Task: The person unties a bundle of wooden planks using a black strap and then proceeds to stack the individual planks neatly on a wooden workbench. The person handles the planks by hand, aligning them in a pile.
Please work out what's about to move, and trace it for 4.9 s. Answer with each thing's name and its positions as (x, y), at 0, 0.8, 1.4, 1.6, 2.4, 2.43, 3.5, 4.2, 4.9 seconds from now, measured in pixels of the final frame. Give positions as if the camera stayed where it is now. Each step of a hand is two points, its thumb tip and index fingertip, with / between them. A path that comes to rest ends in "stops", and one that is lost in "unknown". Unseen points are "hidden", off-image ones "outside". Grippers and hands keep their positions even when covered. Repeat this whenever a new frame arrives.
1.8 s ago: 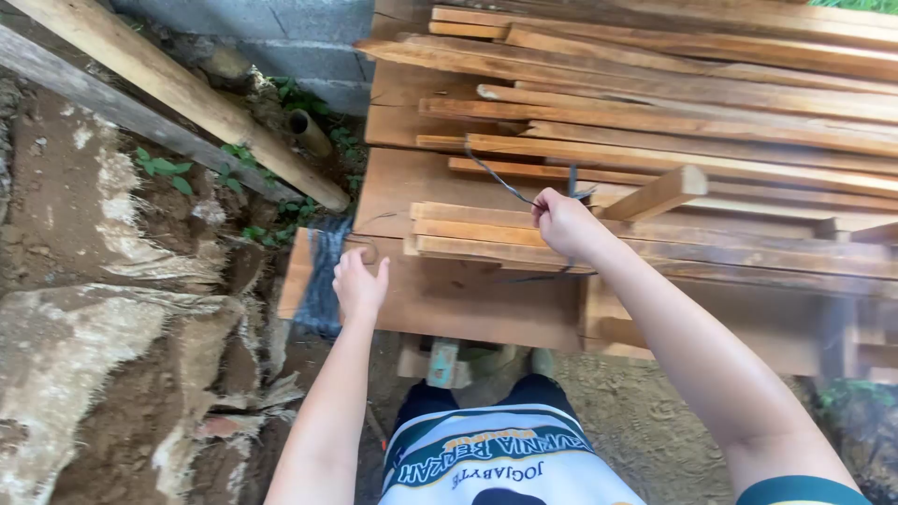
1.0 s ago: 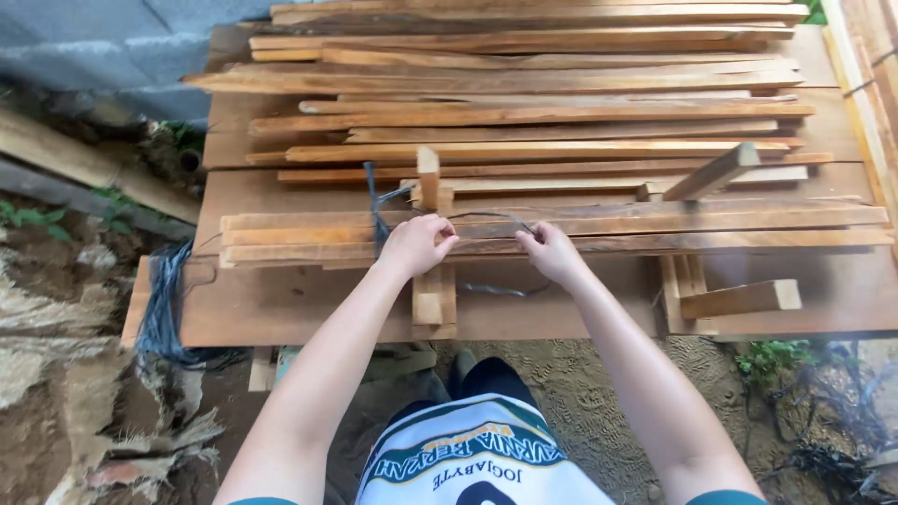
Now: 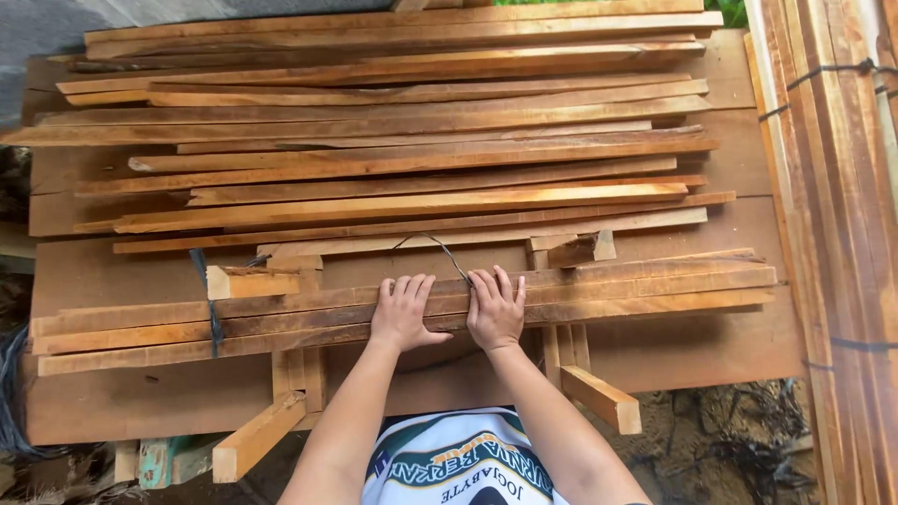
black tying strap: (467, 279) (468, 274) (516, 322) (531, 306) (536, 310) (536, 311) (484, 314) (462, 360) (486, 350)
left hand: (444, 338)/(432, 276) (444, 341)/(435, 274) (436, 343)/(434, 276) (474, 327)/(450, 277) (487, 332)/(491, 271) (486, 332)/(490, 270) (488, 307)/(490, 318) (465, 398)/(459, 397) (476, 276)/(465, 272)
right hand: (474, 290)/(468, 273) (468, 278)/(468, 276) (506, 329)/(495, 338) (522, 315)/(514, 344) (518, 283)/(500, 307) (518, 283)/(500, 307) (481, 349)/(477, 343) (475, 361)/(467, 356) (491, 328)/(480, 332)

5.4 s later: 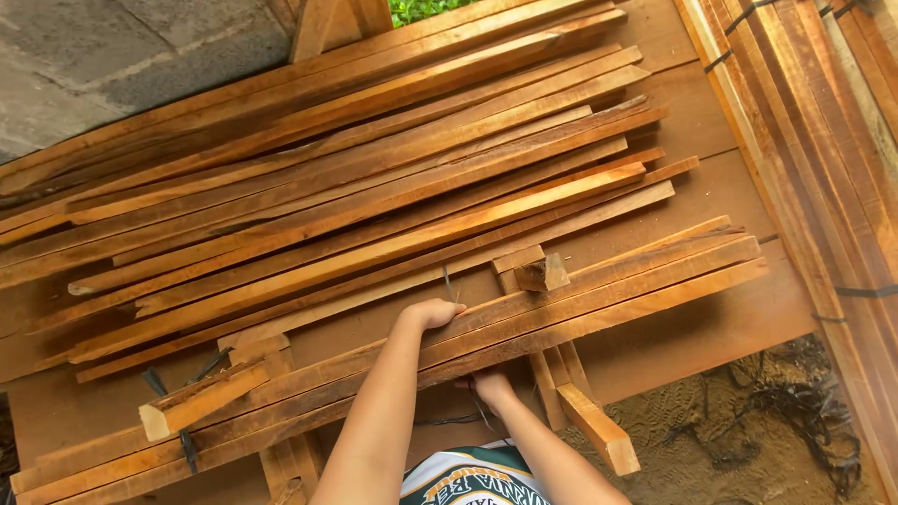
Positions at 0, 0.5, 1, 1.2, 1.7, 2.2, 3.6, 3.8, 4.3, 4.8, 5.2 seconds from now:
black tying strap: (477, 400) (476, 431) (472, 336) (457, 326) (449, 327) (448, 301) (451, 307) (448, 302) (448, 303) (455, 312) (455, 313)
left hand: (467, 311)/(451, 319) (457, 281)/(463, 293) (443, 298)/(461, 311) (442, 291)/(455, 303) (427, 280)/(447, 287) (442, 280)/(450, 291) (456, 308)/(458, 304) (454, 305)/(456, 302) (453, 308)/(456, 305) (452, 305)/(453, 306) (448, 293)/(452, 302)
right hand: (467, 358)/(462, 361) (477, 382)/(470, 395) (471, 274)/(467, 300) (441, 253)/(438, 269) (454, 347)/(458, 341) (458, 309)/(459, 305) (460, 297)/(460, 305) (452, 312)/(465, 304) (461, 322)/(451, 309) (463, 326)/(457, 321) (460, 315)/(452, 310)

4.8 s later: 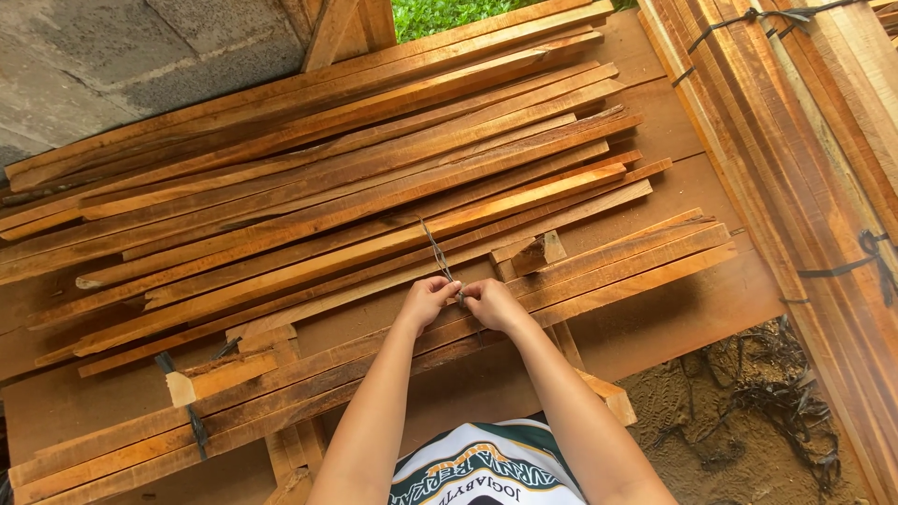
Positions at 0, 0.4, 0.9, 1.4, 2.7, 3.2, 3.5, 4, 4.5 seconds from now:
black tying strap: (460, 293) (460, 293) (463, 308) stops
left hand: (457, 287)/(457, 289) (452, 277)/(456, 285) (433, 272)/(444, 277) (463, 290)/(466, 297) (447, 271)/(458, 281) (469, 308)/(470, 302) (466, 301)/(464, 308) (460, 277)/(466, 293) (453, 276)/(461, 289)
right hand: (468, 303)/(462, 300) (466, 291)/(459, 286) (472, 322)/(473, 329) (468, 317)/(474, 330) (468, 331)/(468, 336) stops

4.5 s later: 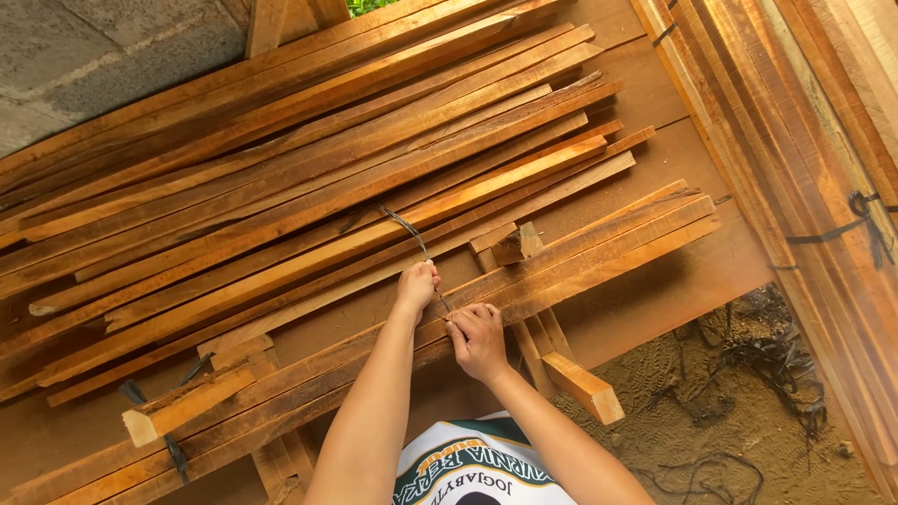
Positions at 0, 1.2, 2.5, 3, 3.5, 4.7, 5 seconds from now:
black tying strap: (445, 303) (438, 280) (445, 289) (443, 293) (444, 290) (453, 303) (452, 301)
left hand: (430, 264)/(440, 277) (411, 256)/(425, 269) (430, 290)/(433, 279) (435, 284)/(435, 282) (437, 285)/(439, 283) (408, 291)/(411, 289) (418, 277)/(418, 276)
right hand: (447, 321)/(448, 331) (432, 274)/(438, 272) (436, 277)/(440, 283) (440, 288)/(433, 276) (447, 282)/(447, 284) (465, 308)/(471, 311) (466, 302)/(467, 301)

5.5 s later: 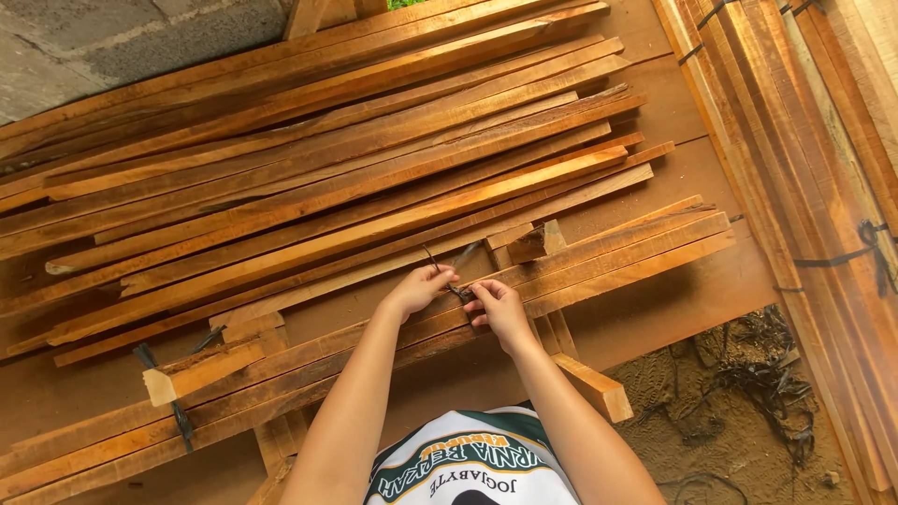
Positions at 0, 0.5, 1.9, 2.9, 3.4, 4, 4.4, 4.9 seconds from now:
black tying strap: (463, 293) (462, 294) (461, 296) (460, 301) (461, 298) (462, 299) (461, 300) (483, 273)
bundle of wooden planks: (389, 338) (389, 338) (389, 338) (389, 338) (389, 338) (389, 338) (389, 338) (374, 367)
left hand: (451, 274)/(455, 274) (452, 270)/(457, 274) (444, 255)/(452, 261) (444, 254)/(453, 256) (445, 266)/(445, 263) (461, 285)/(458, 283) (453, 282)/(453, 279) (391, 350)/(369, 322)
right hand: (475, 287)/(469, 288) (476, 285)/(471, 286) (466, 306)/(471, 315) (471, 310)/(469, 305) (460, 266)/(459, 264) (450, 255)/(451, 259) (448, 225)/(463, 206) (398, 338)/(428, 307)

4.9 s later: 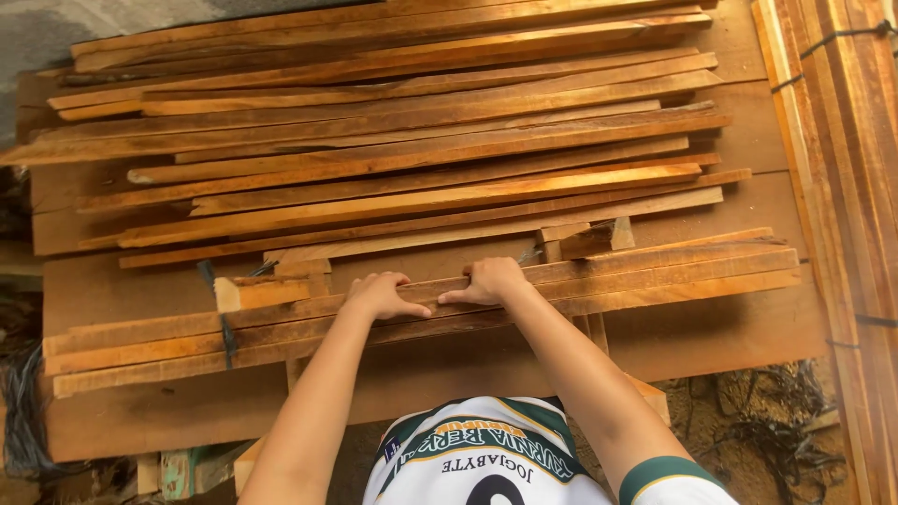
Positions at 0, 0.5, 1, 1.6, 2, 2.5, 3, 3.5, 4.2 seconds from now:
black tying strap: (529, 260) (527, 269) (533, 308) (552, 346) (555, 346) (560, 346) (562, 350) (554, 353) (550, 352)
bundle of wooden planks: (431, 306) (421, 317) (412, 339) (416, 359) (428, 357) (436, 353) (438, 355) (427, 356) (426, 355)
left hand: (427, 314)/(407, 286) (427, 325)/(405, 287) (417, 360)/(403, 311) (410, 375)/(406, 338) stops
right hand: (440, 300)/(470, 281) (435, 312)/(464, 283) (446, 353)/(470, 300) (464, 381)/(467, 335) stops

